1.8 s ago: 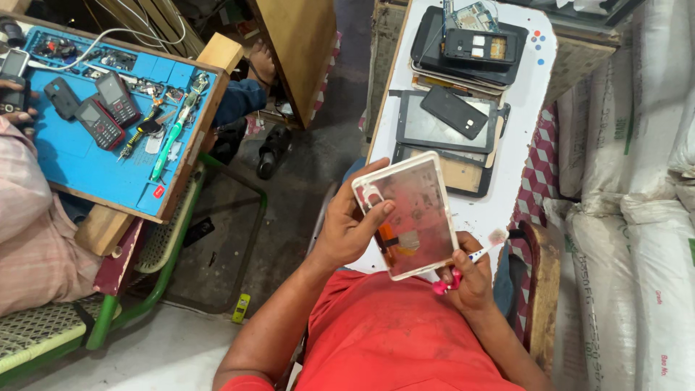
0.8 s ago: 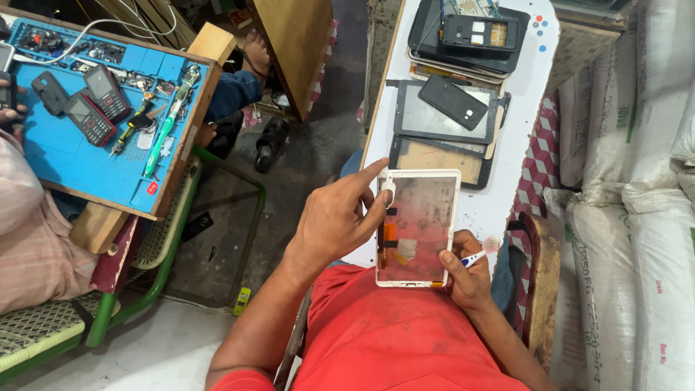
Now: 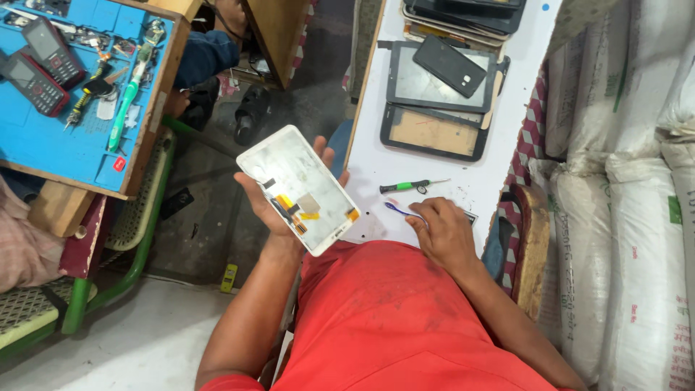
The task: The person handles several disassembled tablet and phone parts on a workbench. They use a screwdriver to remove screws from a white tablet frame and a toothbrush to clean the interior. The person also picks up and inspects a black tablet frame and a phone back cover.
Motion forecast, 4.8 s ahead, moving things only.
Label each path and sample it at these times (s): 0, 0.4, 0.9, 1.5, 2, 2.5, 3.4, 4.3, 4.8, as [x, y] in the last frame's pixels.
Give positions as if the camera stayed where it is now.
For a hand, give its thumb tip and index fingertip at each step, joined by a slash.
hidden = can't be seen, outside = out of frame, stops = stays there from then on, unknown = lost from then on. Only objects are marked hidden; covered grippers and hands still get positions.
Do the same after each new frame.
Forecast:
white tablet frame with screen: [298, 189] [360, 219] [448, 281] [443, 273] [429, 253] [405, 212] [412, 209] [409, 207] [426, 201]
pink and blue toothbrush: [410, 215] [429, 242] stops
green and black screwdriver: [410, 186] [467, 164] [538, 250] [533, 256] [490, 211] [403, 152] [392, 145] [393, 146] [419, 148]
left hand: [233, 177]/[294, 133] [319, 201]/[355, 130] [409, 238]/[463, 199] [386, 233]/[457, 192] [371, 200]/[435, 175] [347, 158]/[397, 136] [351, 160]/[402, 144] [355, 178]/[393, 141] [387, 198]/[409, 142]
right hand: [408, 215]/[414, 201] [456, 169]/[473, 152] [502, 243]/[626, 241] [491, 245]/[614, 265] [466, 222]/[550, 215] [396, 160]/[428, 141] [399, 143]/[414, 122] [396, 144]/[412, 125] [421, 161]/[442, 136]

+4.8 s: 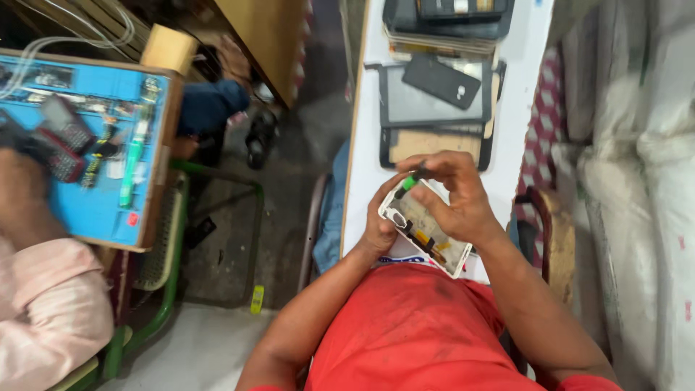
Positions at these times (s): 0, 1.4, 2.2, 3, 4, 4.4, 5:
white tablet frame with screen: [427, 228] [431, 209] [437, 208] [432, 210] [337, 219] [415, 226] [363, 220]
green and black screwdriver: [408, 184] [426, 209] [430, 215] [431, 208] [450, 222] [476, 246] [474, 240]
left hand: [387, 229]/[408, 170] [437, 241]/[420, 206] [438, 234]/[424, 203] [443, 236]/[426, 201] [262, 204]/[313, 171] [391, 236]/[371, 192] [338, 223]/[324, 187]
right hand: [417, 192]/[432, 169] [425, 215]/[445, 194] [426, 228]/[455, 208] [436, 209]/[454, 194] [443, 227]/[444, 204] [460, 238]/[452, 228] [441, 185]/[445, 178]

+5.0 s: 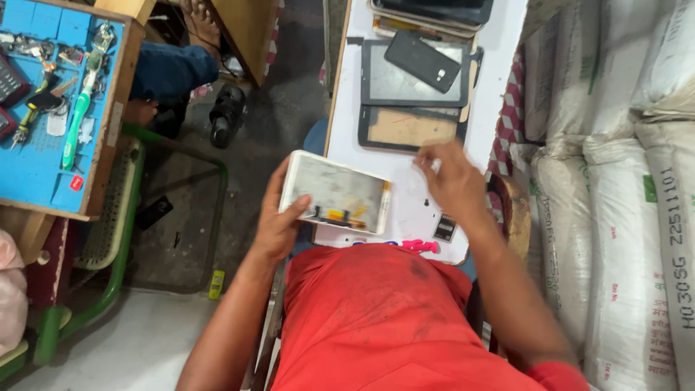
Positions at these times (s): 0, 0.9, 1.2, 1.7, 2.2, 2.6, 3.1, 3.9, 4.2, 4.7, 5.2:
white tablet frame with screen: [337, 194] [403, 184] [417, 181] [419, 177] [421, 176] [419, 175] [419, 176] [407, 191] [409, 196] [407, 193] [408, 183]
green and black screwdriver: [448, 217] [444, 207] [390, 183] [383, 186] [381, 186] [382, 188] [381, 188] hidden hidden [473, 177] [448, 162]
left hand: [309, 197]/[294, 157] [363, 214]/[364, 173] [382, 208]/[375, 174] [382, 211]/[375, 176] [382, 210]/[375, 176] [381, 210]/[376, 175] [382, 210]/[377, 176] [347, 204]/[357, 178] [368, 210]/[363, 170] [388, 232]/[381, 201] [349, 195]/[353, 179]
right hand: [420, 159]/[424, 152] [442, 219]/[456, 180] [388, 189]/[407, 168] [382, 188]/[399, 176] [380, 189]/[395, 178] [381, 191]/[394, 179] [379, 191]/[391, 179] [364, 222]/[368, 207] [362, 229]/[348, 203] [446, 189]/[448, 178] [427, 191]/[475, 151]

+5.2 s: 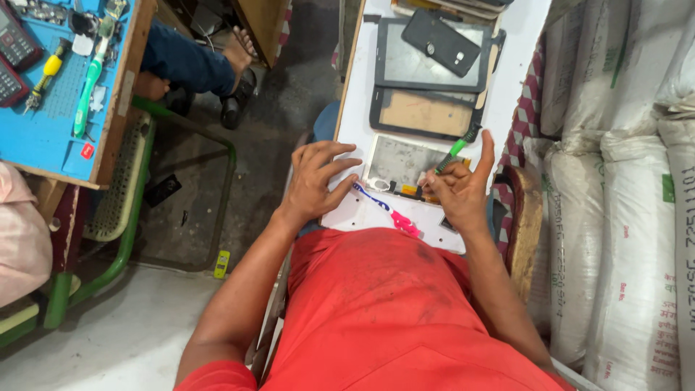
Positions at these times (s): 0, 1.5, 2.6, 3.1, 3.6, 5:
green and black screwdriver: [455, 150] [382, 168] [377, 176] [385, 188] [371, 185] hidden
left hand: [354, 179]/[358, 162] [369, 192]/[366, 173] [368, 192]/[367, 172] [370, 192]/[367, 172] [366, 194]/[368, 174] [370, 189]/[372, 173]
right hand: [433, 178]/[483, 139] [374, 178]/[390, 160] [372, 182]/[390, 174] [382, 189]/[397, 187] [367, 193]/[375, 192] [375, 189]/[373, 188]

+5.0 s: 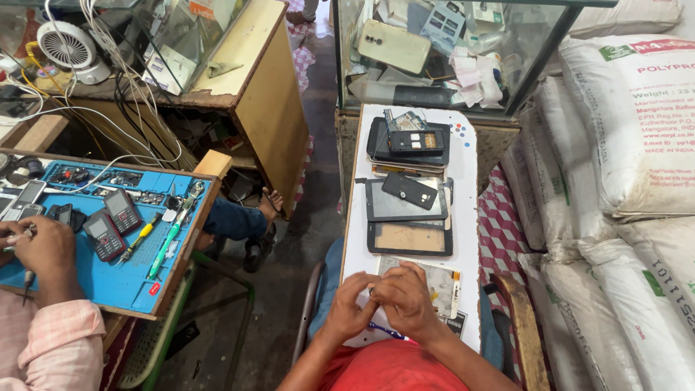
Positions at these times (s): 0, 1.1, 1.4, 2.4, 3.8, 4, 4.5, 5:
white tablet frame with screen: [421, 285] [416, 286] [414, 291] [316, 273] [387, 309] [386, 305] [380, 302] [360, 289]
pink and blue toothbrush: [397, 335] [397, 335] [397, 335] [387, 332] [403, 278] [407, 277] [398, 268] [418, 261]
left hand: [378, 298]/[377, 283] [386, 319]/[382, 279] [385, 322]/[385, 270] [286, 265]/[288, 251] [346, 273]/[408, 256] [344, 271]/[405, 253] [344, 269]/[401, 250] [307, 257]/[362, 228]
right hand: [380, 295]/[377, 292] [388, 286]/[382, 274] [401, 191]/[391, 179] [396, 334]/[394, 318] [415, 284]/[409, 273] [415, 282]/[412, 271] [407, 278]/[404, 266] [421, 268]/[416, 249]

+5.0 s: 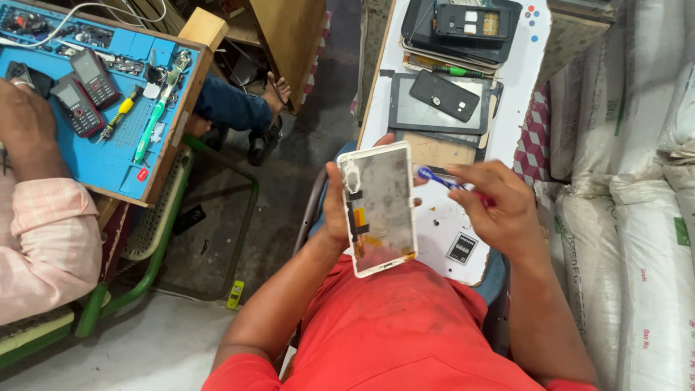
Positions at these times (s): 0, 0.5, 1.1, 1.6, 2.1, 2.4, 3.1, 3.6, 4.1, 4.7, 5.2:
white tablet frame with screen: [379, 207] [332, 168] [327, 161] [336, 168] [326, 172] [325, 170] [327, 175] [338, 180] [421, 171] [446, 94] [452, 105]
pink and blue toothbrush: [456, 187] [412, 217] [420, 231] [409, 229] [431, 213] [410, 235] [400, 240] [417, 236] [485, 196] [492, 115] [489, 163]
left hand: [322, 163]/[391, 136] [263, 154]/[300, 100] [236, 195]/[272, 112] [265, 215]/[295, 115] [237, 180]/[277, 106] [234, 169]/[277, 102] [242, 167]/[286, 110] [257, 161]/[294, 120] [368, 168]/[362, 157] [406, 126]/[392, 90] [407, 143]/[390, 114]
right hand: [453, 194]/[453, 172] [415, 228]/[396, 215] [420, 240]/[423, 237] [406, 230]/[406, 223] [426, 220]/[427, 214] [427, 229]/[422, 231] [422, 233]/[412, 232] [394, 245]/[421, 207] [455, 189]/[462, 186] [471, 129]/[495, 106] [466, 174]/[494, 148]

